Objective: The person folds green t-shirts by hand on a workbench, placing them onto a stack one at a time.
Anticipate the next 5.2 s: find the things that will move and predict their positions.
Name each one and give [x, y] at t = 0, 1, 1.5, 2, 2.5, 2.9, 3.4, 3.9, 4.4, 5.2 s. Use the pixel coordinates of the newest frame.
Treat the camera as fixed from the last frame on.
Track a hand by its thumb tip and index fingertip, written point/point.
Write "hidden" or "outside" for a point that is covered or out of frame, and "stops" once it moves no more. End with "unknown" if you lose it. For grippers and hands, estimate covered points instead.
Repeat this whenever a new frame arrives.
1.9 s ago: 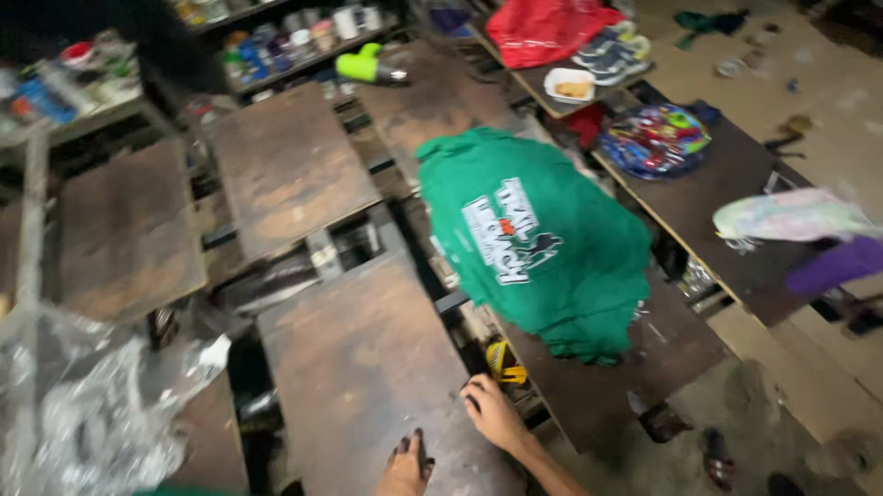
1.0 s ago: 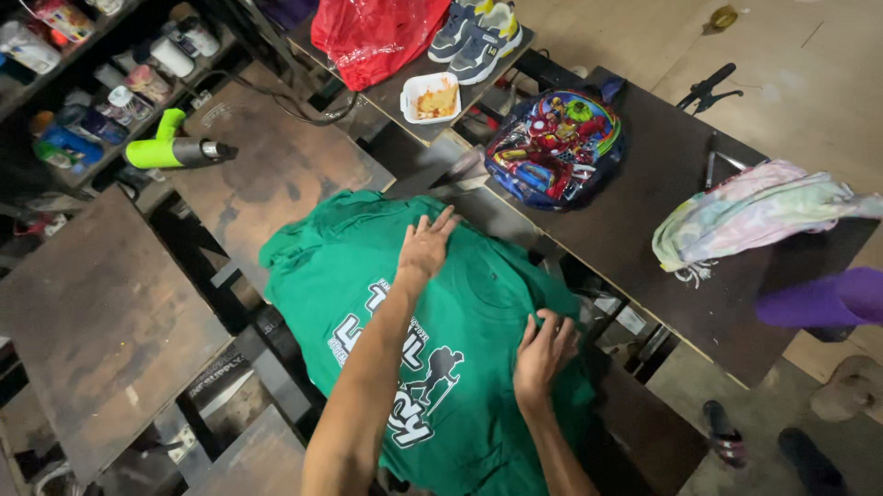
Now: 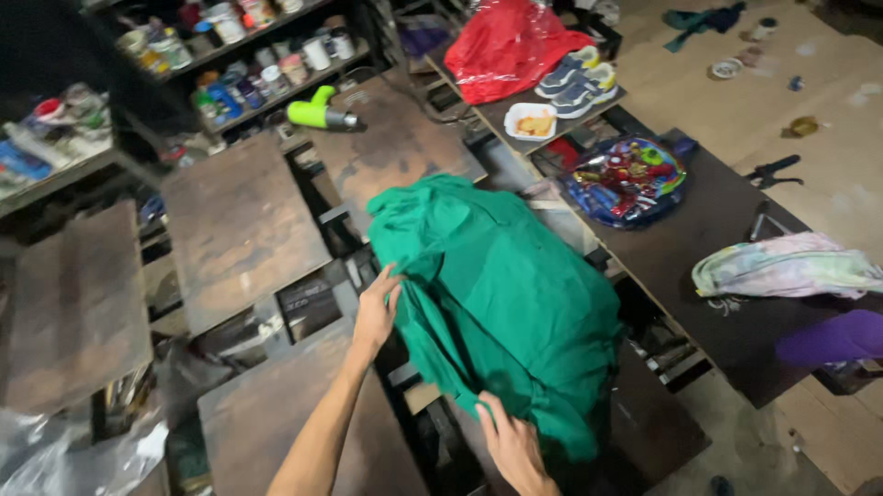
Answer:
green printed t-shirt: [499, 317] [419, 427] [407, 448] [396, 449] [386, 451] [381, 445] [387, 448] stops
left hand: [399, 286]/[406, 279] [251, 491]/[241, 449] [233, 493]/[217, 456] [219, 475]/[200, 444] outside/[240, 488] outside outside outside outside outside
right hand: [479, 412]/[479, 397] outside outside outside outside outside [530, 411]/[536, 418] [569, 455]/[572, 454] [577, 455]/[580, 471] outside

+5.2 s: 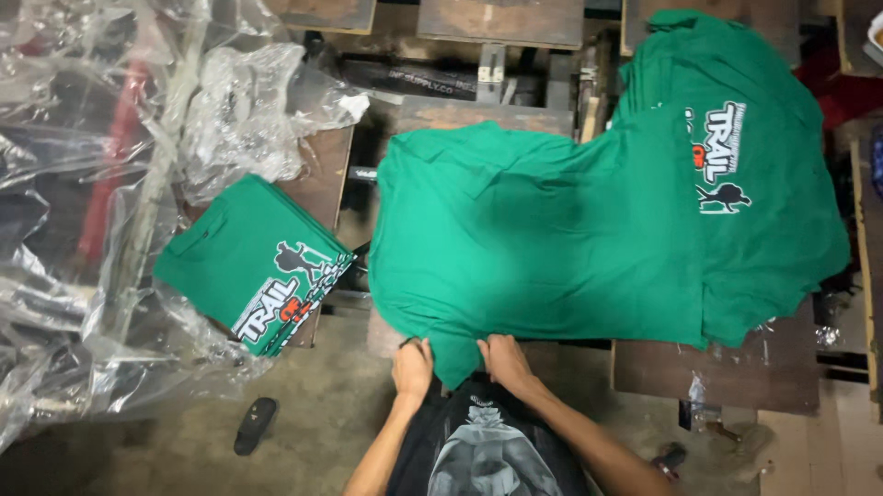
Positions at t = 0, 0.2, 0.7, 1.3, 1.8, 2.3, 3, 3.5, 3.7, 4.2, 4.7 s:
green printed t-shirt: [531, 237] [533, 239] [531, 239] [534, 240] [533, 240] [540, 240] [531, 221] [546, 230] [536, 238] [511, 233] [546, 232]
left hand: [426, 339]/[425, 352] [419, 347]/[417, 358] [394, 364]/[380, 367] [378, 303]/[356, 308] [364, 299]/[352, 302] [443, 163]/[429, 155] [423, 88]/[421, 85] [409, 138]/[391, 124] [403, 138]/[391, 142] [473, 127]/[474, 113] [634, 140]/[636, 119]
right hand: [474, 344]/[489, 358] [456, 362]/[463, 374] [435, 359]/[449, 361] [422, 367]/[445, 366] [413, 354]/[429, 372] [483, 179]/[491, 201] [461, 76]/[455, 77] [485, 146]/[483, 124] [493, 140]/[494, 123] [616, 133]/[617, 126] [673, 131]/[685, 129]

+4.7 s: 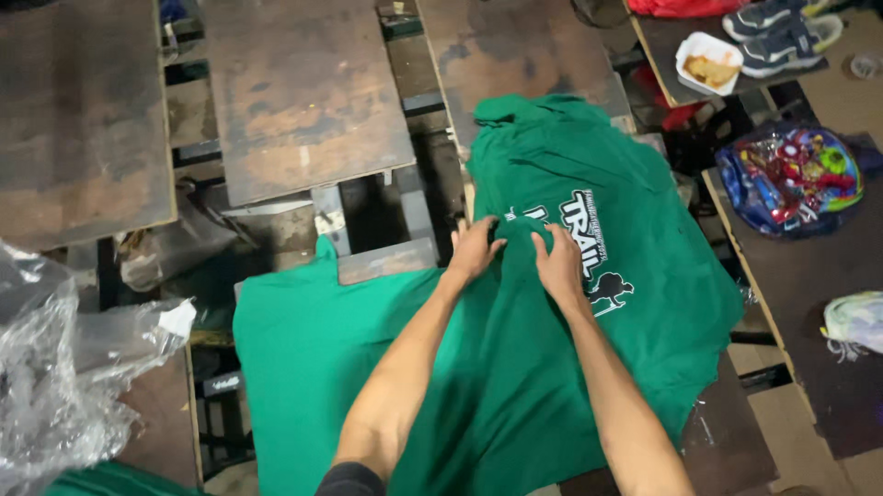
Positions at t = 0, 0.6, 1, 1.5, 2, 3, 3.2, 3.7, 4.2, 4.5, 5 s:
green printed t-shirt: [448, 379] [443, 379] [453, 389] [427, 403] [426, 411] [437, 399] [437, 391] [439, 389] [427, 417] stops
left hand: [504, 242]/[498, 217] [527, 239]/[523, 220] [542, 246]/[536, 204] [567, 495]/[558, 452] [590, 483]/[590, 476] [467, 317]/[473, 308] [397, 276]/[404, 258] [405, 270]/[394, 253] [360, 341]/[348, 310] outside/[386, 478] outside
right hand: [533, 234]/[545, 227] [548, 275]/[583, 259] [552, 313]/[587, 280] [570, 347]/[586, 324] [578, 347]/[585, 325] [558, 261]/[560, 247] [540, 238]/[540, 216] [553, 236]/[550, 227] [544, 377]/[544, 344] [498, 481]/[487, 456] outside/[509, 479]

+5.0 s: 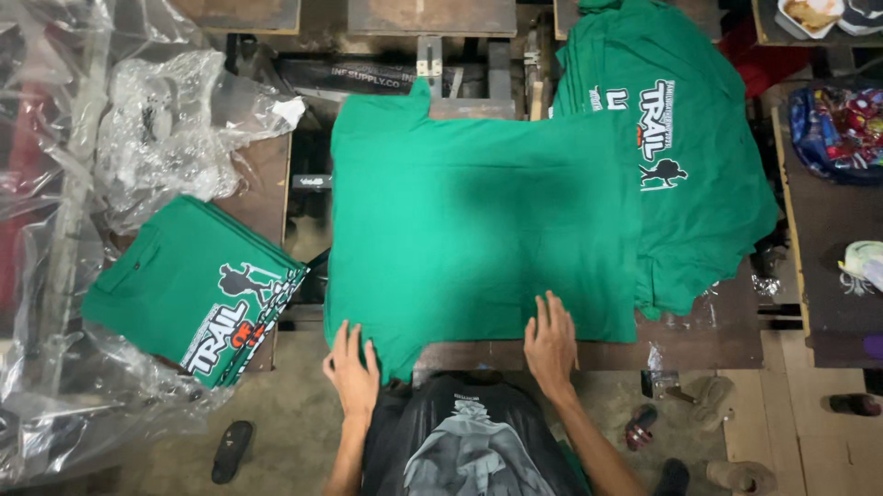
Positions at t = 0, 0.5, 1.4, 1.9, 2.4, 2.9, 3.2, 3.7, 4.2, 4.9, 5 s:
green printed t-shirt: [480, 231] [477, 234] [475, 235] [488, 231] [490, 228] [480, 221] [477, 214] [479, 212] [493, 204] stops
left hand: [369, 343]/[360, 326] [371, 360]/[356, 369] [325, 333]/[325, 296] [346, 295]/[342, 287] [350, 247]/[348, 240] [351, 257]/[345, 237] [440, 274]/[457, 260] [496, 291]/[500, 281] [500, 252]/[500, 247] [423, 222]/[432, 201] [424, 229]/[429, 202]
right hand: [534, 319]/[540, 297] [416, 372]/[414, 357] [425, 338]/[413, 320] [442, 276]/[422, 245] [411, 208]/[411, 200] [453, 230]/[458, 209] [531, 296]/[528, 274] [573, 324]/[580, 313] [647, 267]/[644, 259] [580, 247]/[575, 236] [530, 246]/[523, 239]

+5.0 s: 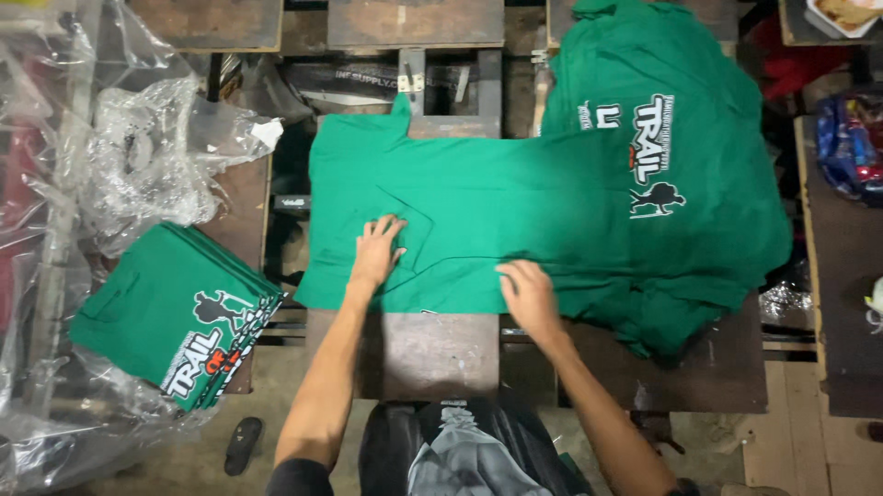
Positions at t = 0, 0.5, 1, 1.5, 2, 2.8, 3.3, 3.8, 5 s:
left hand: [401, 253]/[406, 224] [378, 218]/[375, 214] [309, 281]/[304, 276] [301, 293]/[292, 285] [366, 214]/[364, 196] [329, 181]/[323, 167] [305, 264]/[300, 265] [300, 288]/[292, 277] [489, 264]/[507, 245]
right hand: [504, 278]/[497, 270] [436, 272]/[433, 249] [432, 298]/[428, 291] [418, 345]/[414, 331] [408, 213]/[422, 205] [415, 208]/[420, 192] [349, 317]/[342, 304] [342, 331]/[335, 304] [612, 273]/[615, 261]

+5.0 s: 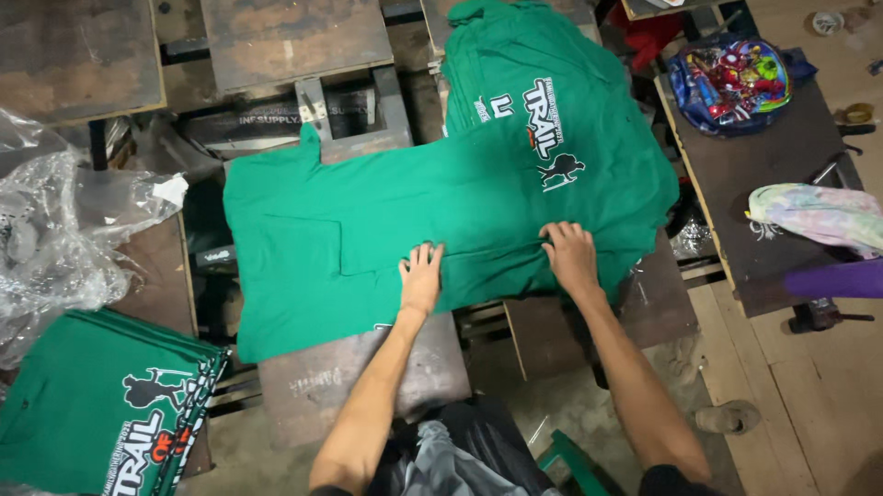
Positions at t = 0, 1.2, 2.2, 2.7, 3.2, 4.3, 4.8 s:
green printed t-shirt: [390, 237] [397, 234] [395, 240] [382, 239] [386, 241] [370, 249] [367, 256]
left hand: [430, 270]/[442, 248] [462, 305]/[467, 301] [470, 263]/[471, 244] [313, 286]/[304, 259] [263, 241]/[243, 213] [277, 344]/[271, 330] [286, 310]/[265, 281]
right hand: [543, 248]/[542, 236] [567, 276]/[570, 271] [549, 241]/[556, 228] [450, 264]/[457, 252] [321, 240]/[325, 214] [334, 334]/[324, 319] [309, 310]/[313, 279]

